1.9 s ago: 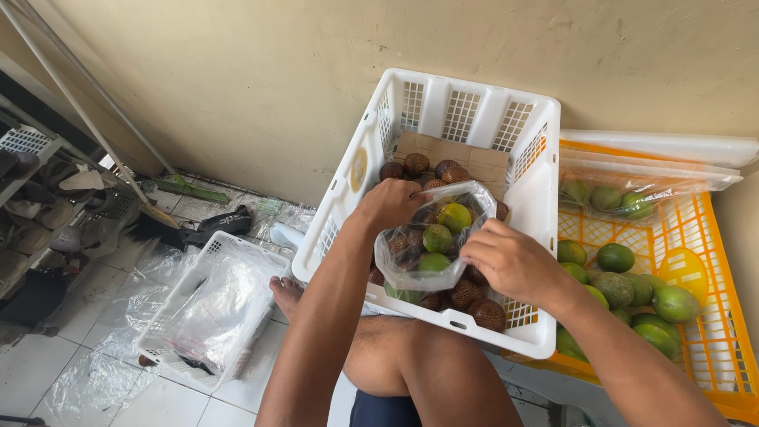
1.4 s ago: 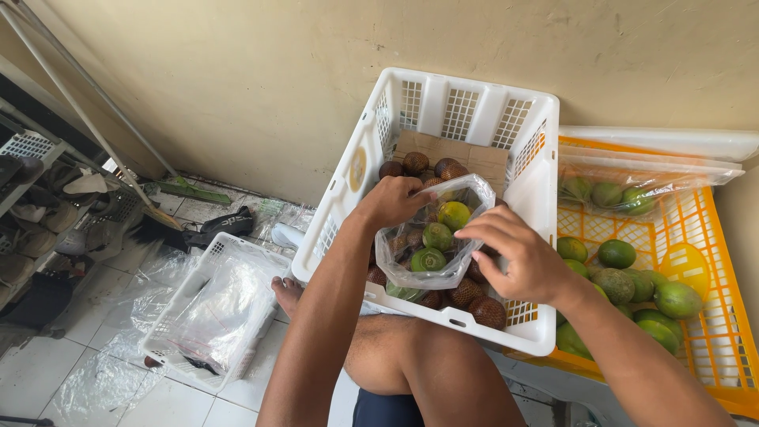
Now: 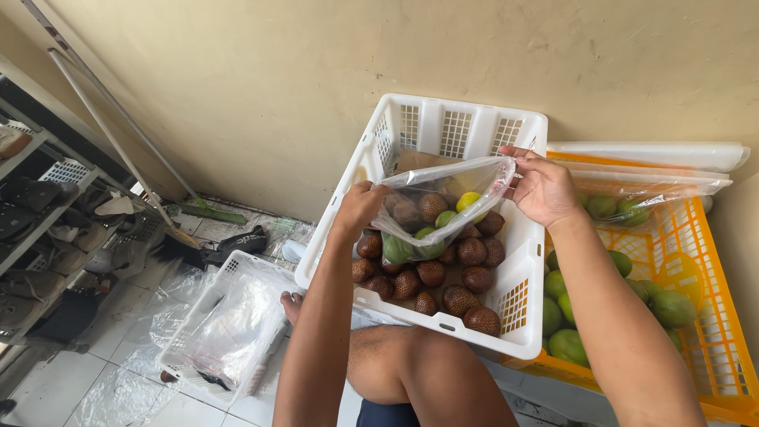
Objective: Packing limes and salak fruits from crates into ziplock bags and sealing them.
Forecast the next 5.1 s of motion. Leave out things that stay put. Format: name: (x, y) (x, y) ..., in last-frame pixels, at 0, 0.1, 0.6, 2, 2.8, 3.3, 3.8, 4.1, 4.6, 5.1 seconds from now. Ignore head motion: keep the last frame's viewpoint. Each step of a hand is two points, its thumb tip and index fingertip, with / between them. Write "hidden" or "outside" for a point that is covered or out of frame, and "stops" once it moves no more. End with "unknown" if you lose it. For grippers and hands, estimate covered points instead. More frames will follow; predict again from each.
clear ziplock bag of limes: (439, 209) (439, 208) (449, 203) (449, 198) (454, 199) (445, 205) (447, 204) (446, 203) (453, 211) (453, 213)
left hand: (387, 187)/(381, 193) (387, 182)/(386, 191) (398, 198)/(394, 174) (382, 177)/(387, 176) (401, 193)/(396, 193) (362, 182)/(364, 173) (377, 178)/(375, 173) (359, 193)/(369, 188) (380, 230)/(379, 231) (373, 211)/(366, 209)
right hand: (518, 160)/(503, 148) (520, 164)/(505, 151) (527, 169)/(520, 156) (552, 158)/(538, 150) (524, 175)/(521, 158) (536, 177)/(529, 161) (529, 174)/(523, 174) (549, 169)/(531, 157) (551, 170)/(534, 155) (539, 179)/(539, 155)

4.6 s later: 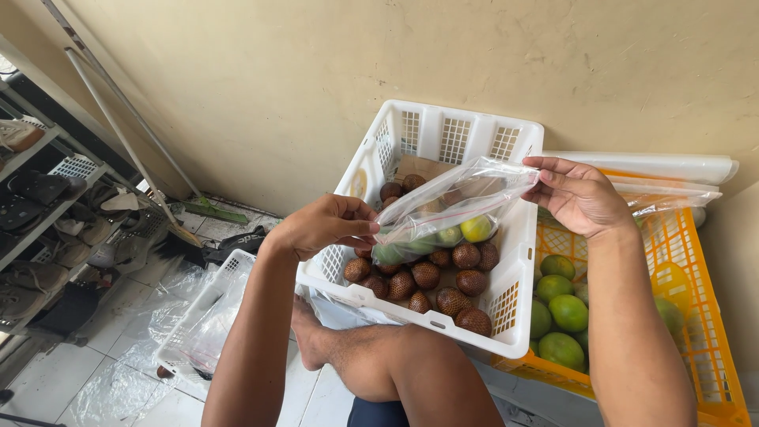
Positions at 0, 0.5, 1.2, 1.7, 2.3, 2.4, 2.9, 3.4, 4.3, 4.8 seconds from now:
clear ziplock bag of limes: (448, 212) (448, 215) (452, 209) (448, 202) (446, 202) (445, 202) (448, 192) (450, 200) (445, 195) (444, 196)
left hand: (377, 228)/(376, 229) (370, 210)/(364, 208) (375, 186)/(370, 195) (368, 169)/(369, 173) (369, 172)/(353, 170) (349, 173)/(345, 172) (369, 167)/(363, 168) (362, 176)/(357, 171) (370, 180)/(370, 173) (351, 165)/(350, 165)
right hand: (544, 176)/(528, 162) (532, 185)/(532, 161) (540, 179)/(542, 177) (558, 174)/(541, 163) (555, 174)/(551, 155) (544, 180)/(546, 164) (549, 169)/(550, 153) (560, 163)/(576, 154) (533, 179)/(535, 164) (543, 175)/(535, 173)

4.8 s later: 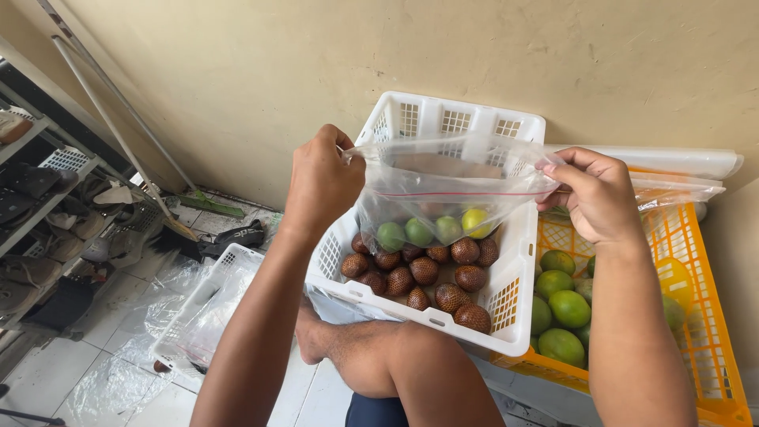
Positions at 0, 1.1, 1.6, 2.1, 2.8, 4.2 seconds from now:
clear ziplock bag of limes: (445, 190) (452, 193) (450, 197) (461, 200) (453, 209) (428, 227)
left hand: (349, 157)/(348, 157) (374, 171)/(374, 164) (345, 161)/(351, 175) (358, 176)/(371, 153) (325, 161)/(337, 142) (273, 178)/(266, 164)
right hand: (546, 168)/(538, 166) (559, 168)/(556, 146) (597, 171)/(582, 163) (604, 174)/(584, 158) (609, 179)/(602, 154) (546, 270)/(541, 208)

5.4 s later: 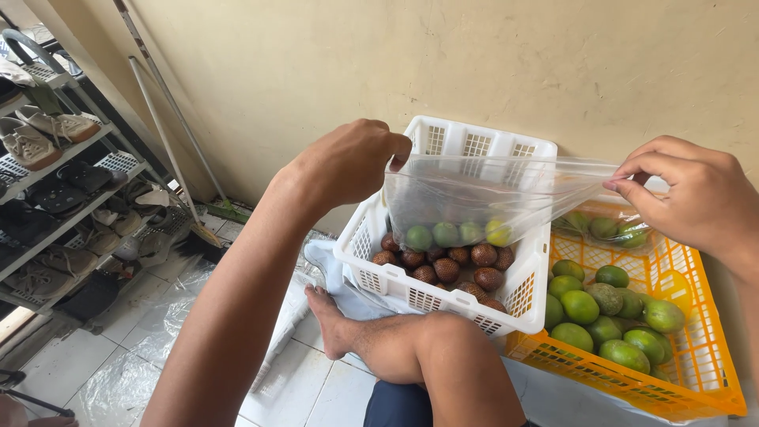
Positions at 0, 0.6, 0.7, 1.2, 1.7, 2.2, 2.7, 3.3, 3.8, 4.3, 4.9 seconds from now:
clear ziplock bag of limes: (472, 199) (473, 191) (473, 190) (475, 191) (484, 191) (477, 184) (475, 183) (465, 205) (464, 193) (468, 194) (480, 193)
left hand: (358, 156)/(390, 174) (388, 147)/(386, 150) (382, 140)/(384, 146) (388, 132)/(395, 140) (394, 133)/(398, 140) (405, 150)/(394, 127) (419, 197)/(410, 186) (408, 162)/(402, 175) (401, 164)/(399, 164) (396, 165)/(398, 164) (404, 169)/(423, 165)
right hand: (614, 177)/(620, 179) (618, 164)/(620, 166) (616, 166)/(623, 167) (646, 204)/(611, 185) (631, 190)/(652, 188) (619, 153)/(621, 129) (525, 222)/(524, 200) (520, 176)/(520, 173) (512, 158)/(515, 161) (524, 165)/(522, 169) (539, 162)/(527, 156)

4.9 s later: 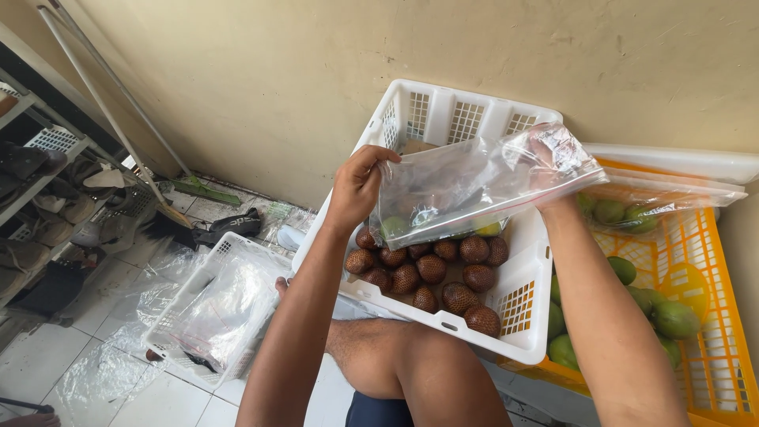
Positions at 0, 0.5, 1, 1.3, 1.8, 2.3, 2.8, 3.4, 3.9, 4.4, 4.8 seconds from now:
clear ziplock bag of limes: (468, 189) (444, 155) (441, 187) (443, 191) (442, 187) (447, 183) (449, 185) (462, 176) (568, 140) (565, 144) (465, 160)
left hand: (374, 162)/(397, 158) (355, 149)/(373, 157) (385, 202)/(381, 205) (386, 217)/(374, 215) (371, 193)/(373, 193) (368, 157)/(371, 159) (360, 158)/(369, 153) (365, 157)/(377, 149) (463, 116)/(479, 113) (462, 112)/(477, 105) (359, 124)/(376, 115)
right hand: (540, 146)/(527, 139) (540, 124)/(520, 144) (515, 187)/(516, 149) (528, 233)/(512, 188) (518, 183)/(519, 177) (536, 148)/(542, 146) (533, 153)/(538, 146) (563, 137)/(556, 127) (719, 128)/(715, 116) (685, 132)/(692, 122) (577, 130)/(574, 121)

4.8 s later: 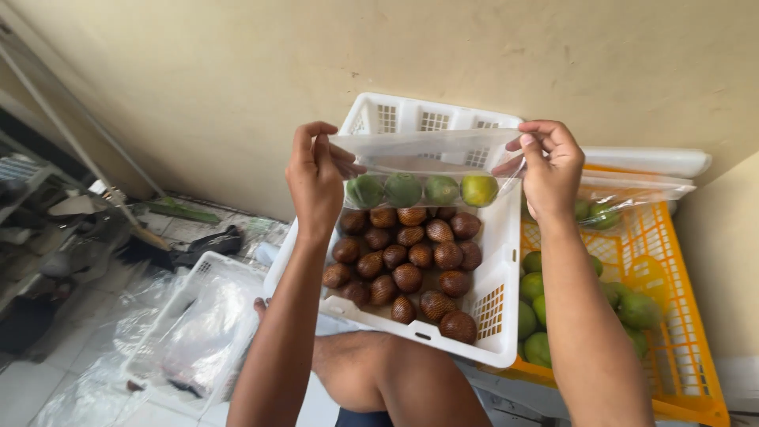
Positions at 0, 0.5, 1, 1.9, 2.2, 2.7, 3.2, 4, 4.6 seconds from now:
clear ziplock bag of limes: (425, 170) (399, 213) (397, 208) (398, 205) (403, 210) (400, 204) (398, 207) (401, 207) (410, 201)
left hand: (317, 140)/(334, 131) (330, 226)/(345, 216) (328, 227)/(347, 216) (348, 238)/(337, 175) (343, 224)/(356, 207) (317, 203)/(326, 187) (338, 226)/(336, 191) (326, 216)/(334, 197) (343, 223)/(328, 182)
right hand: (530, 135)/(525, 126) (464, 192)/(451, 186) (478, 184)/(463, 171) (466, 197)/(462, 160) (471, 176)/(471, 155) (487, 160)/(484, 153) (473, 176)/(466, 171) (484, 168)/(480, 160) (484, 162)/(492, 143)

